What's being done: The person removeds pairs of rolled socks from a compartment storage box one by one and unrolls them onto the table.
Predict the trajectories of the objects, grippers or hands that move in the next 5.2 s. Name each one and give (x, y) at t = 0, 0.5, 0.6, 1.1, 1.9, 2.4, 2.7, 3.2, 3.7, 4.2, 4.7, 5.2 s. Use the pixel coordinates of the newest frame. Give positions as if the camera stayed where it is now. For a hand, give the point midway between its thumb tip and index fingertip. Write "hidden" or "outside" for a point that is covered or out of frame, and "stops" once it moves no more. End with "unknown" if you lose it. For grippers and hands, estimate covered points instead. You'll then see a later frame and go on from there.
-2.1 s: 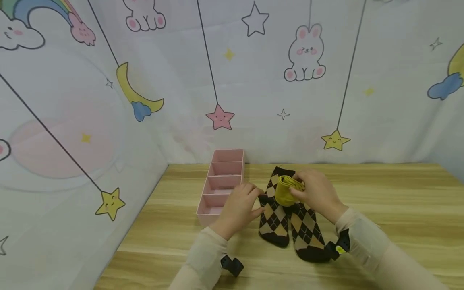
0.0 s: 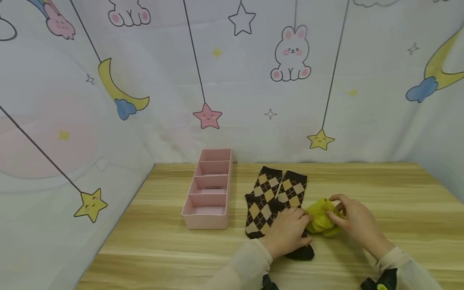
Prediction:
yellow sock with cartoon patch: (321, 216) (324, 218) (323, 218) (325, 222) (322, 222) stops
yellow sock with cartoon patch: (321, 219) (324, 221) (323, 220) (325, 223) (322, 224) (322, 227) (321, 226) (320, 218) (321, 216) (321, 216) (318, 212) (319, 208)
left hand: (307, 225) (310, 226) (310, 225) (310, 223) (307, 220) (305, 218) (302, 221) (308, 235) (308, 239) stops
right hand: (322, 205) (324, 207) (324, 208) (320, 216) (319, 219) (317, 223) (317, 219) (317, 206) (318, 201) (317, 203) (313, 208) (316, 205)

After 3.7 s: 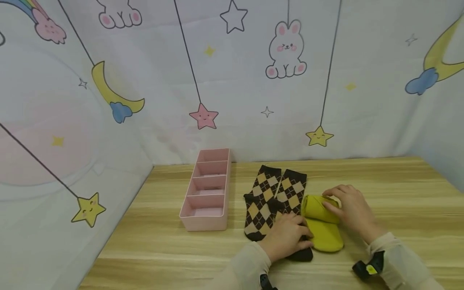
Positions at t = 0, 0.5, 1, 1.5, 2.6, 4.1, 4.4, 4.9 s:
yellow sock with cartoon patch: (320, 214) (320, 215) (317, 210) (318, 207) (315, 191) hidden hidden hidden
right hand: (317, 199) (316, 201) (312, 206) (316, 203) (318, 187) (312, 190) (312, 189) (316, 184)

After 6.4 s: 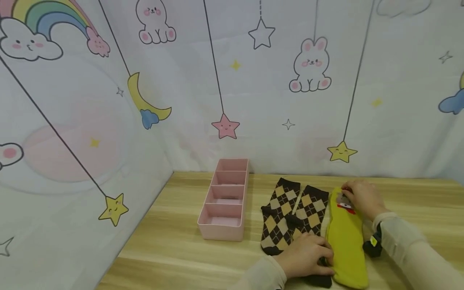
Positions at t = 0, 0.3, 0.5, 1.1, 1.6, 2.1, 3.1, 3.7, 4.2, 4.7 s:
yellow sock with cartoon patch: (347, 236) (346, 236) (346, 237) (347, 236) (348, 236) (347, 236) (348, 228) (366, 231) (382, 237) (384, 243)
left hand: (327, 267) (326, 268) (326, 268) (332, 266) (333, 272) (333, 270) (339, 258) (357, 261) (378, 274) (376, 282)
right hand: (336, 189) (336, 191) (336, 192) (340, 189) (342, 193) (341, 194) (345, 190) (358, 189) (369, 195) (371, 198)

